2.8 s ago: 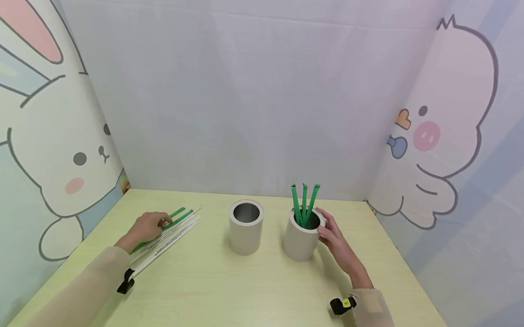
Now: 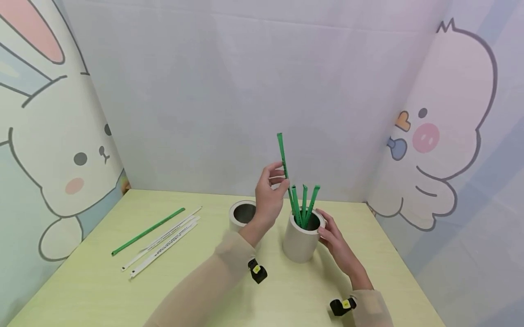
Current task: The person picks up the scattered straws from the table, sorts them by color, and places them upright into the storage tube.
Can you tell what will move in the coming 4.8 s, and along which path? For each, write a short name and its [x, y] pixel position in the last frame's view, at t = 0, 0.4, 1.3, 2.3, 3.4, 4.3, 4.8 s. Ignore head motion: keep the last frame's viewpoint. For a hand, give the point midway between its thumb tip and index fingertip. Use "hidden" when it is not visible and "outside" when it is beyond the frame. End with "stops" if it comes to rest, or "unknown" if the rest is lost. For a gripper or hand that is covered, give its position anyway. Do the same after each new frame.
green wrapped straw: [287, 178] [289, 188] [298, 219] stops
green wrapped straw: [149, 231] [149, 231] [149, 231] [149, 231] [152, 229] [154, 230] [170, 212]
left hand: [286, 172] [288, 181] [278, 181] [185, 192] [156, 224] [157, 226] [173, 204]

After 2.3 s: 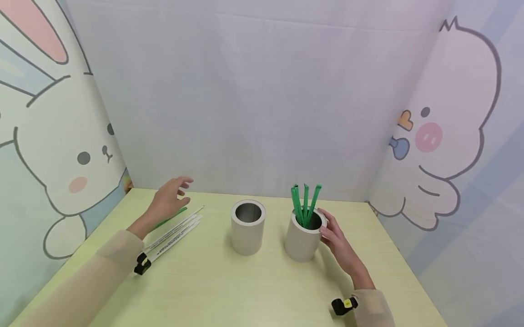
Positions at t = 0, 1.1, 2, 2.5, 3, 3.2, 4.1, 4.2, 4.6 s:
green wrapped straw: [155, 228] [154, 228] [157, 229] [172, 211] [201, 204] [215, 202] [276, 176] [281, 174] [292, 177]
left hand: [187, 191] [158, 223] [160, 225] [176, 203] [201, 194] [214, 193] [274, 167] [279, 165] [290, 167]

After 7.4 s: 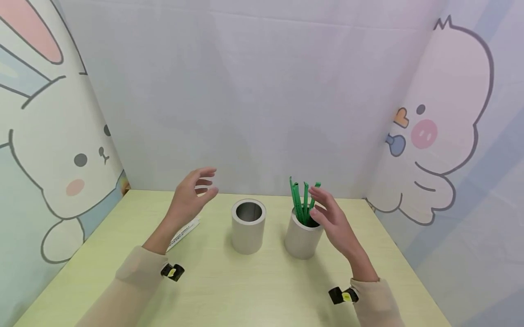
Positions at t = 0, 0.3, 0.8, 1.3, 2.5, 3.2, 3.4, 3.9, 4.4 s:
left hand: [214, 180] [208, 184] [204, 193] [207, 199] [198, 205] [180, 233] [177, 241] stops
right hand: [314, 201] [298, 202] [276, 206] [267, 209] [260, 211] stops

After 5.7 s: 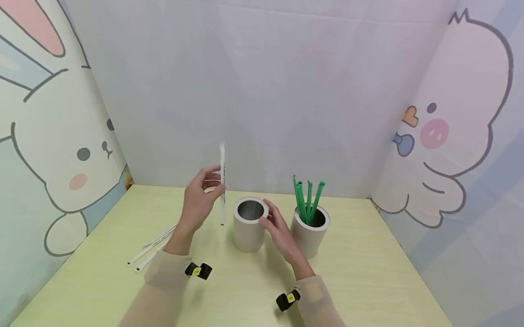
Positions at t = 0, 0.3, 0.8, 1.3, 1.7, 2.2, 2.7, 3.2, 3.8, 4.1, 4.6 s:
white paper-wrapped straw: [223, 183] [221, 174] [223, 178] [235, 189] [249, 211] stops
white paper-wrapped straw: [165, 244] [165, 244] [165, 244] [165, 244] [165, 244] [165, 244] [165, 244] [165, 244] [173, 241] [179, 229] [209, 202]
left hand: [220, 178] [218, 170] [220, 174] [231, 182] [230, 182] [203, 184] [184, 215] [169, 239] [174, 241] [183, 230] [204, 207]

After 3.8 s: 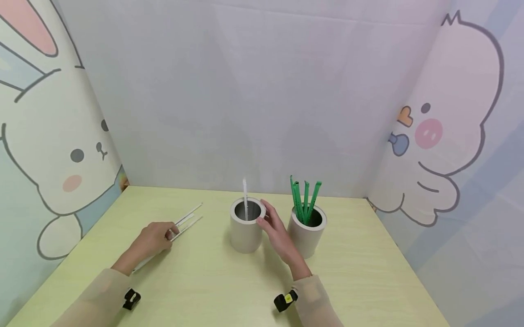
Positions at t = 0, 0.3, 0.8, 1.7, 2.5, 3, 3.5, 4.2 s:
white paper-wrapped straw: [169, 243] [175, 230] [206, 203] [224, 172] [228, 177] [244, 205] stops
left hand: [170, 243] [180, 231] [200, 208] [223, 178] [227, 181] [227, 183] [200, 188] [173, 229]

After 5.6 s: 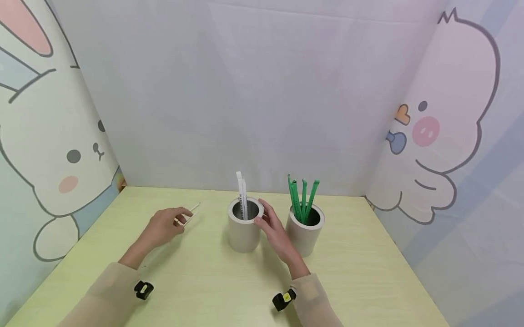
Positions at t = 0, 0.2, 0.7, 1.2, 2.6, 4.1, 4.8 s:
white paper-wrapped straw: [170, 233] [187, 223] [211, 199] [216, 186] [230, 189] [242, 206] [242, 206]
thin white wrapped straw: [167, 228] [167, 228] [167, 228] [167, 228] [167, 228] [169, 225] [180, 224]
left hand: [184, 225] [190, 216] [208, 196] [212, 178] [227, 185] [173, 222] [188, 218]

